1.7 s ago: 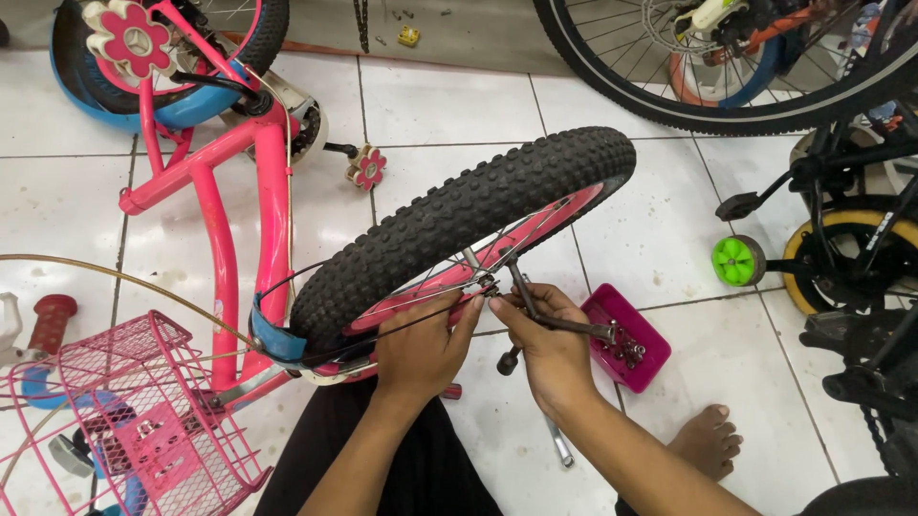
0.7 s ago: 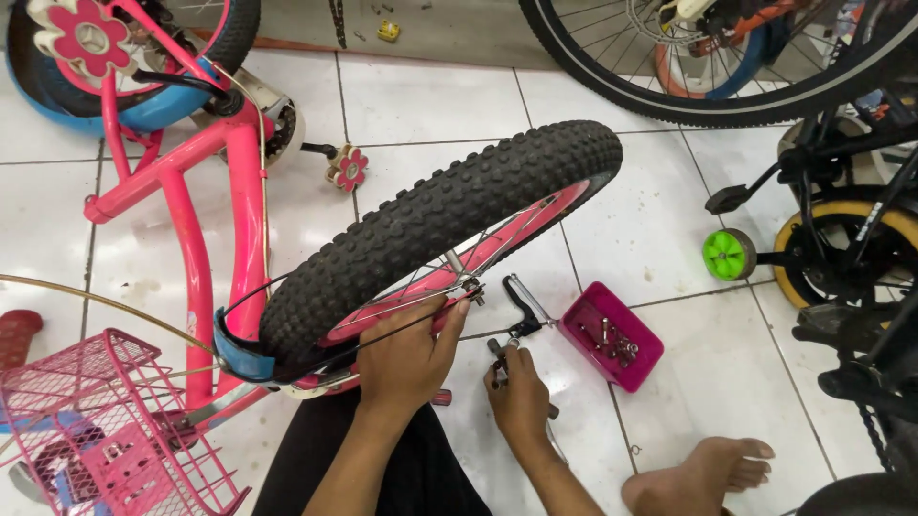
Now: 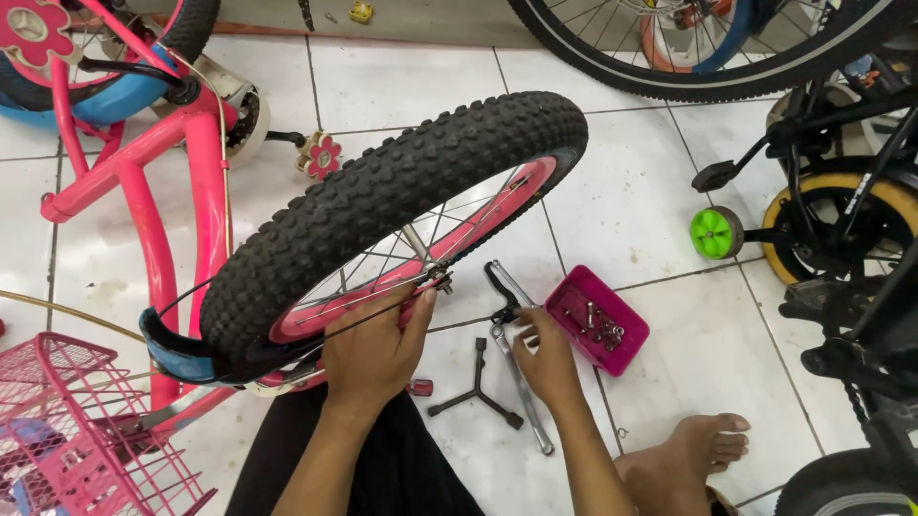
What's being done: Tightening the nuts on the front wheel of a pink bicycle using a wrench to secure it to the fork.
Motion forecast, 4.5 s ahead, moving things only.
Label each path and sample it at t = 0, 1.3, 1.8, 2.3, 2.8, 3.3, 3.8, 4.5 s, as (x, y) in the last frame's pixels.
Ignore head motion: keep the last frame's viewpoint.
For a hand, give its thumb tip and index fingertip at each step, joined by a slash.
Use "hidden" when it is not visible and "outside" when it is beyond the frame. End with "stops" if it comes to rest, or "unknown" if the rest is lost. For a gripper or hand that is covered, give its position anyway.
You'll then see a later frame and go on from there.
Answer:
small axle nut: (443, 284) (443, 284) (441, 284) (440, 286) (490, 305) (488, 322) hidden hidden
right hand: (517, 342)/(514, 315) (508, 355)/(507, 345) (444, 296)/(447, 284) (437, 298)/(443, 290) (506, 309)/(482, 301) (522, 302)/(493, 296) (489, 309)/(479, 312) (435, 288)/(431, 310)

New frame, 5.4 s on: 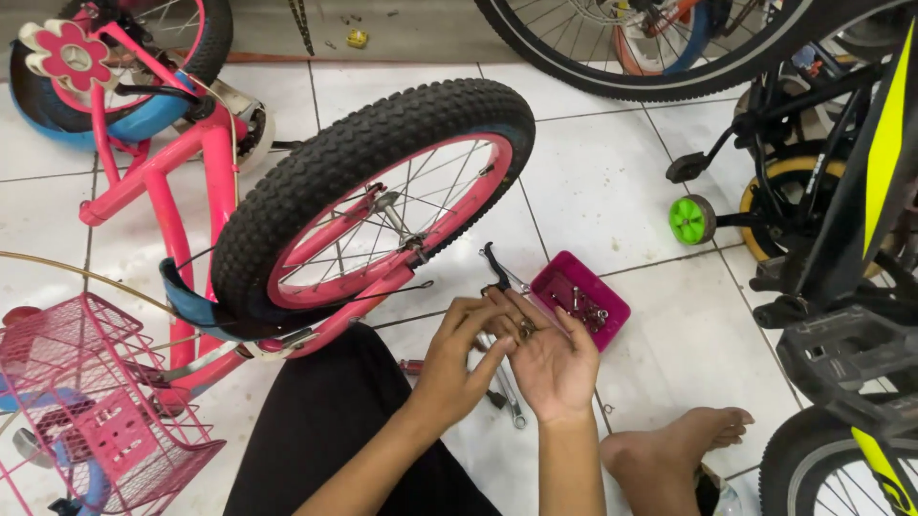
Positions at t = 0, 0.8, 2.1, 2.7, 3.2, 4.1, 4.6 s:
small axle nut: (526, 328) hidden (503, 294) (515, 306) (515, 345) hidden hidden
left hand: (509, 341)/(512, 309) (494, 307)/(499, 292) (497, 295)/(502, 284) (499, 296)/(505, 296) (501, 293)/(500, 290) (384, 361)/(390, 380) (378, 281)/(389, 259)
right hand: (560, 308)/(508, 292) (536, 309)/(506, 293) (499, 305)/(507, 291) (512, 311)/(519, 307) (511, 348)/(519, 338) (434, 272)/(420, 264) (435, 253)/(419, 262)

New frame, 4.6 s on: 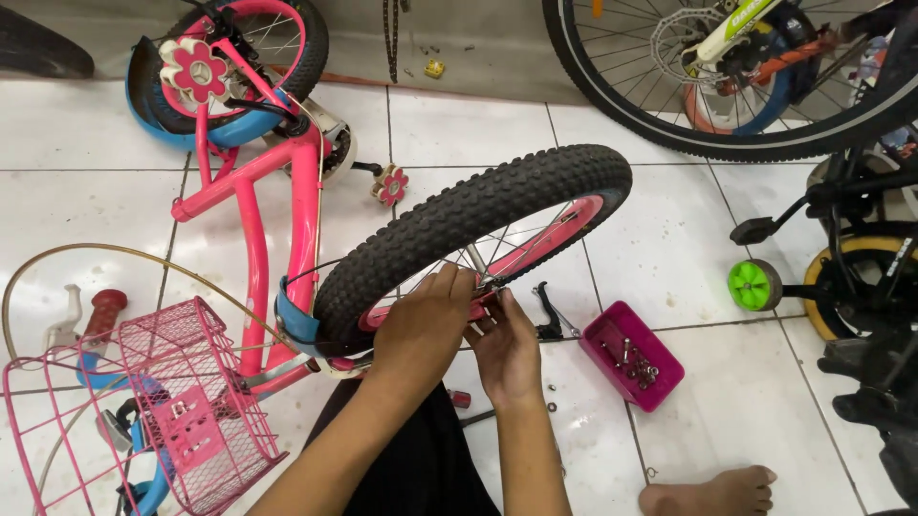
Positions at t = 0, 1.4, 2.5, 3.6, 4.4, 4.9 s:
left hand: (449, 313)/(462, 293) (436, 302)/(454, 284) (568, 350)/(571, 344) (564, 350)/(564, 340) (567, 354)/(582, 349) (573, 358)/(587, 331)
right hand: (507, 292)/(489, 298) (507, 301)/(488, 293) (547, 399)/(557, 384) (570, 376)/(574, 365) (583, 364)/(573, 358) (616, 352)/(604, 342)

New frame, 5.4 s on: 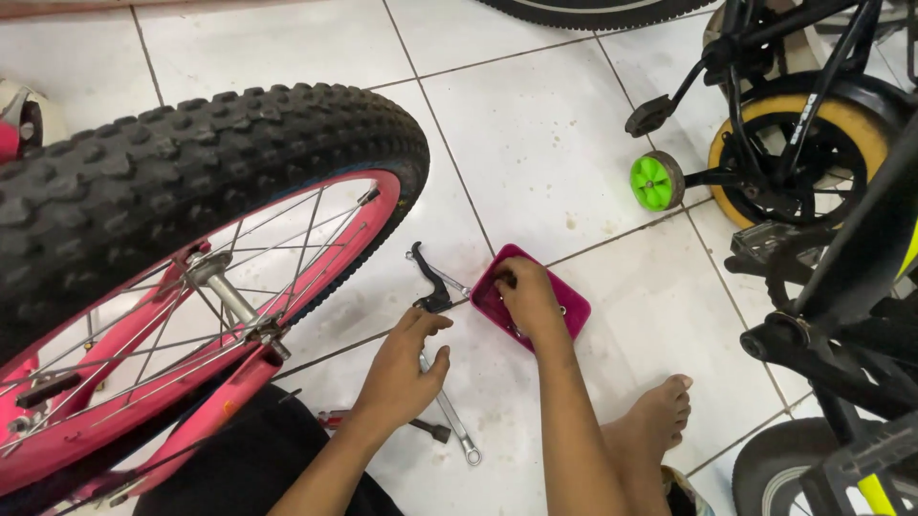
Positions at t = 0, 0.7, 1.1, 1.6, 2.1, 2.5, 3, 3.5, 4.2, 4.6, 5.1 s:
pink child's bicycle: (129, 322) (129, 322) (129, 322) (129, 322) outside outside outside (76, 350) (78, 363) (70, 361) (75, 371)
left hand: (445, 353)/(451, 326) (445, 352)/(452, 332) (442, 352)/(453, 324) outside/(318, 510) (28, 406)/outside (14, 392)/outside outside outside (57, 486)/(76, 464) (34, 507)/(24, 471) outside
right hand: (498, 285)/(492, 276) (512, 283)/(506, 267) (457, 302)/(457, 287) (275, 359)/(292, 334) (265, 361)/(302, 329) (277, 352)/(309, 326) (267, 348)/(297, 323) (299, 288)/(288, 282) (304, 255)/(300, 285) (304, 313)/(268, 297) (288, 302)/(288, 258)

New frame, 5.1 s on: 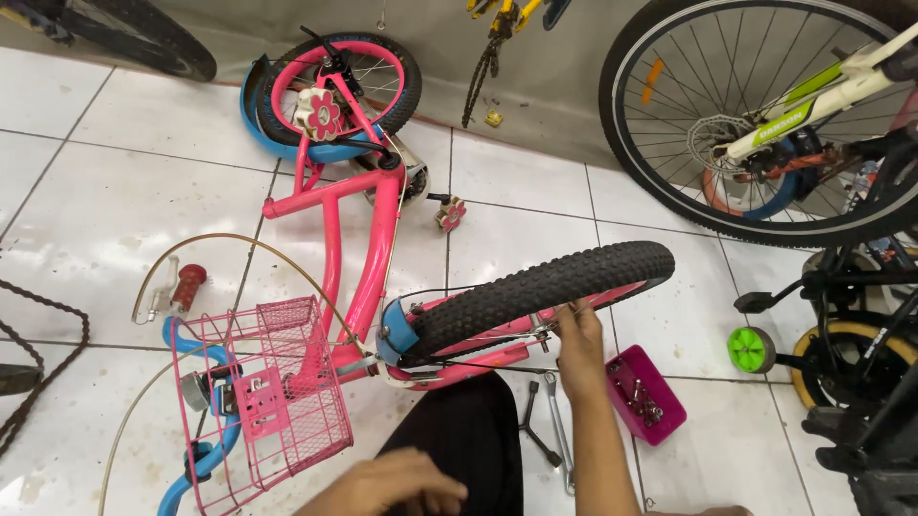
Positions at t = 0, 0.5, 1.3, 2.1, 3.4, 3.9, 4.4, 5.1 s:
pink child's bicycle: (364, 304) (373, 287) (377, 285) (377, 292) (387, 294) (388, 291) (388, 295) (392, 305)
left hand: outside/(465, 498) (431, 346)/(435, 291) (425, 378)/(419, 262) (419, 381)/(409, 305) (226, 329)/(247, 342) (269, 334)/(239, 359) (265, 337)/(214, 335) (239, 340)/(190, 359)
right hand: (562, 306)/(559, 286) (603, 279)/(606, 247) (630, 264)/(633, 257) (607, 255)/(616, 252) (356, 270)/(385, 246) (366, 281)/(403, 248) (364, 244)/(400, 212) (500, 421)/(549, 369)

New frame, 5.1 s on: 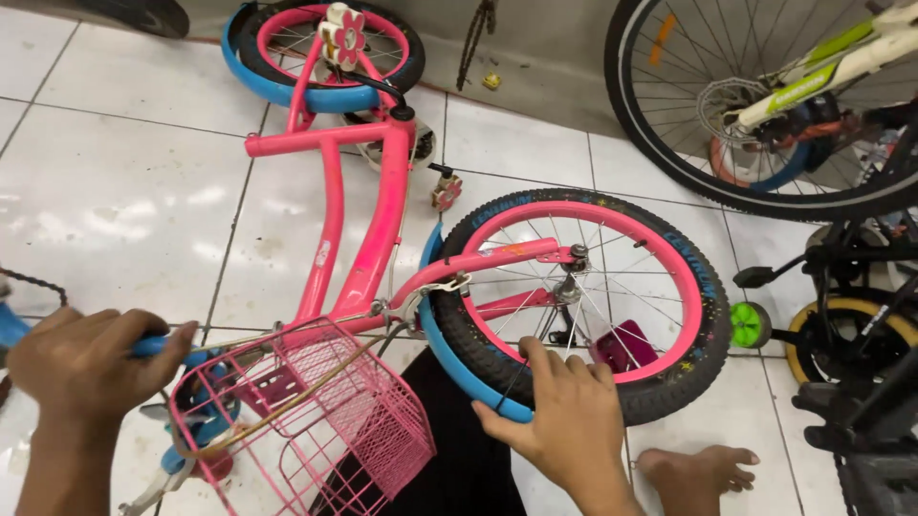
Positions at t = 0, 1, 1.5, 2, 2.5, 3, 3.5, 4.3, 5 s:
pink child's bicycle: (366, 287) (368, 261) (382, 274) (390, 278) (393, 268) (372, 276) (386, 261) (380, 272) (381, 277)
silver ring wrench: (547, 400) (547, 400) (547, 400) (547, 400) (538, 377) (669, 453) (643, 356) (604, 353) (674, 384)
left hand: (203, 325)/(151, 345) (105, 374)/(92, 363) (166, 357)/(136, 343) (570, 326)/(574, 274) (556, 329)/(561, 311) (550, 328)/(548, 312) (557, 327)/(567, 321) (549, 330)/(570, 325) (554, 331)/(561, 324)
right hand: (475, 406)/(527, 353) (445, 405)/(495, 388) (436, 413)/(487, 385) (619, 405)/(621, 395) (556, 429)/(562, 411) (665, 484)/(661, 469) (645, 379)/(637, 408) (603, 364)/(606, 376) (667, 404)/(662, 434)

